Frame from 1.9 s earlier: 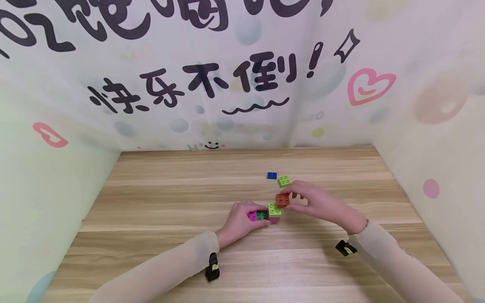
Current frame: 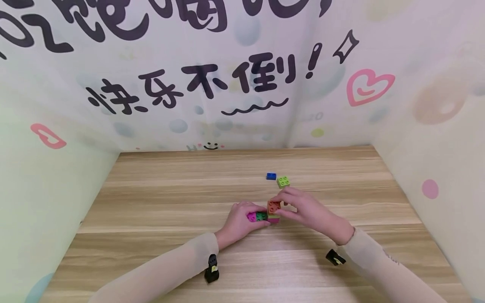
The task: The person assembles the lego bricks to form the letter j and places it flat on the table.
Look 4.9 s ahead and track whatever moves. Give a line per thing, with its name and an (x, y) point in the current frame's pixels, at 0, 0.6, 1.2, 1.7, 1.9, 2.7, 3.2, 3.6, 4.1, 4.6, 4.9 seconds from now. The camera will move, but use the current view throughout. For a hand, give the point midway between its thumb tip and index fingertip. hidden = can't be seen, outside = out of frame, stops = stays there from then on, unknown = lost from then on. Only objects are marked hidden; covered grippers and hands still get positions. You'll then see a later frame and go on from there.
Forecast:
lime green square brick: (283, 182) (283, 182) (283, 182) (283, 182) (284, 182) (284, 182) (285, 184) (287, 187) (289, 189) (290, 192) (288, 193)
right hand: (272, 208) (273, 209) (274, 206) (284, 188) (285, 184) (283, 181) (284, 184) (286, 187) (289, 189) (290, 192) (288, 195)

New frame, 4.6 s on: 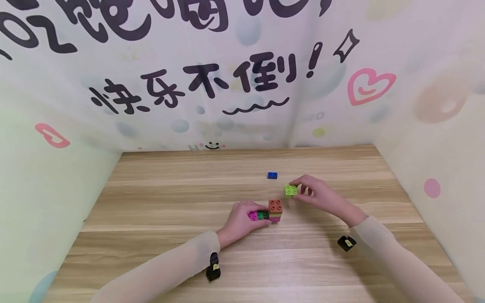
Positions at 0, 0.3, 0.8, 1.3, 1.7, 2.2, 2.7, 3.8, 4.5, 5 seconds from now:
lime green square brick: (291, 191) (289, 192) (287, 194) (281, 198) (277, 201) (276, 202) (276, 203) (276, 203) (276, 201) (275, 193)
left hand: (269, 215) (269, 215) (269, 215) (269, 216) (269, 215) (269, 215) (269, 215) (269, 216) (266, 215) (258, 214)
right hand: (291, 191) (289, 194) (286, 196) (281, 200) (277, 203) (277, 204) (277, 205) (276, 206) (276, 202) (275, 194)

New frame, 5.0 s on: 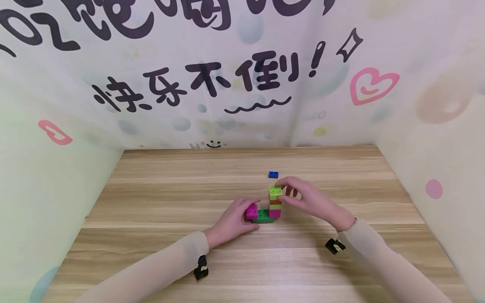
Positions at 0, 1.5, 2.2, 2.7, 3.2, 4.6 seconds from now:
orange square brick: (275, 202) (272, 194) stops
left hand: (259, 213) (259, 214) (258, 213) (258, 213) (256, 212) (244, 205)
right hand: (276, 193) (273, 188) (276, 183) (274, 187) (280, 176) (270, 175)

